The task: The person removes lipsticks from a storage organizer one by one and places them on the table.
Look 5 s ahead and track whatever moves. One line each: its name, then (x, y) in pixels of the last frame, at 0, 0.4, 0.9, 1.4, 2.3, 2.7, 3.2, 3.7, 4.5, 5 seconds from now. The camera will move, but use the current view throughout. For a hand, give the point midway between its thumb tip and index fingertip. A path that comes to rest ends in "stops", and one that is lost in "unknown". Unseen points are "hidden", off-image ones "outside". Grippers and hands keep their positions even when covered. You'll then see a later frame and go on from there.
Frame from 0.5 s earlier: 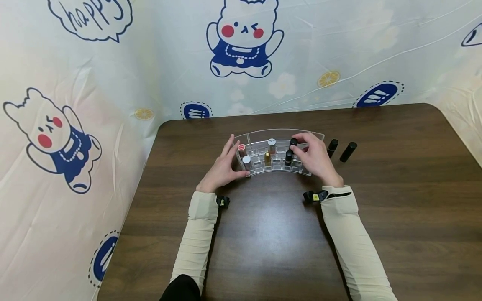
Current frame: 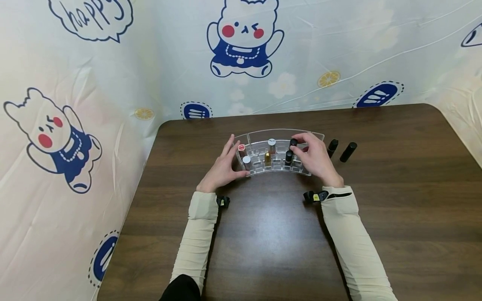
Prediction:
black lipstick tube: (292, 145) (293, 145) (293, 145) (295, 144) (303, 141) (304, 143) (313, 144) (322, 145) (345, 143) (356, 141)
right hand: (285, 143) (286, 142) (286, 141) (288, 138) (298, 135) (298, 138) (307, 138) (317, 139) (341, 136) (351, 136)

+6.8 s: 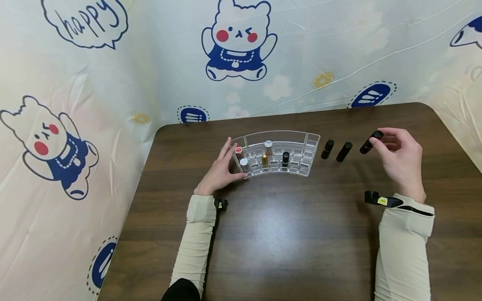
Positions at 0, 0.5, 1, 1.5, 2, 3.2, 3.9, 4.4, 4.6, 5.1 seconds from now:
black lipstick tube: (371, 142) (368, 145) (366, 148) (364, 150) (362, 152) stops
right hand: (369, 135) (367, 137) (363, 142) (361, 144) (359, 146) (359, 149) (358, 149) (361, 147) (365, 142) (358, 136)

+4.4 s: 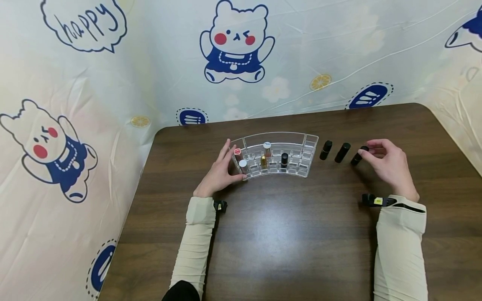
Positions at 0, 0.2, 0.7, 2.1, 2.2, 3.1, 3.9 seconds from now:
right hand: (359, 147) (363, 143) (356, 137) (285, 152) (284, 153) (279, 157) (277, 158)

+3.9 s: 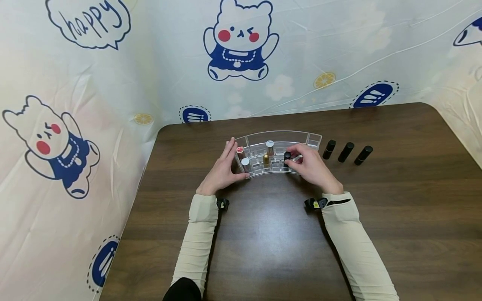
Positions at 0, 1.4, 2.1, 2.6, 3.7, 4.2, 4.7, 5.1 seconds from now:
black lipstick tube: (287, 159) (287, 158) (287, 158) (288, 158) (292, 156) (298, 153) (301, 152) (309, 152)
right hand: (279, 157) (280, 157) (280, 156) (281, 155) (285, 152) (291, 149) (295, 149) (303, 148)

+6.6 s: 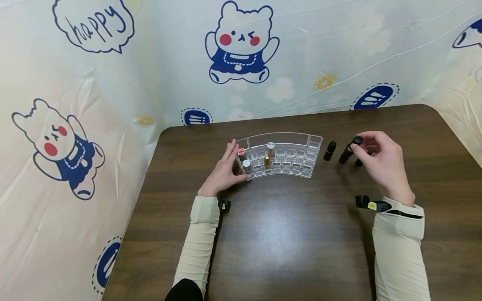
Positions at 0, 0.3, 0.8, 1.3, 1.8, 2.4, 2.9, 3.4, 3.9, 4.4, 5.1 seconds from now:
black lipstick tube: (352, 147) (362, 147) (376, 146) (387, 147) (392, 147) (389, 151) (385, 154) (383, 157) stops
right hand: (349, 141) (361, 140) (374, 140) (386, 140) (392, 141) (387, 145) (384, 149) (383, 151) stops

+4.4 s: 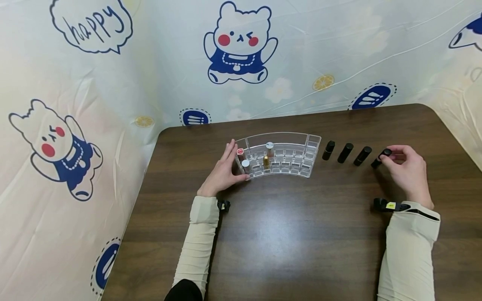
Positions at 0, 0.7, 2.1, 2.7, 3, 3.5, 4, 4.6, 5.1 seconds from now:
right hand: (380, 153) (379, 154) (387, 148) (389, 139) (378, 138) (353, 139) (320, 144) (279, 153) (266, 148)

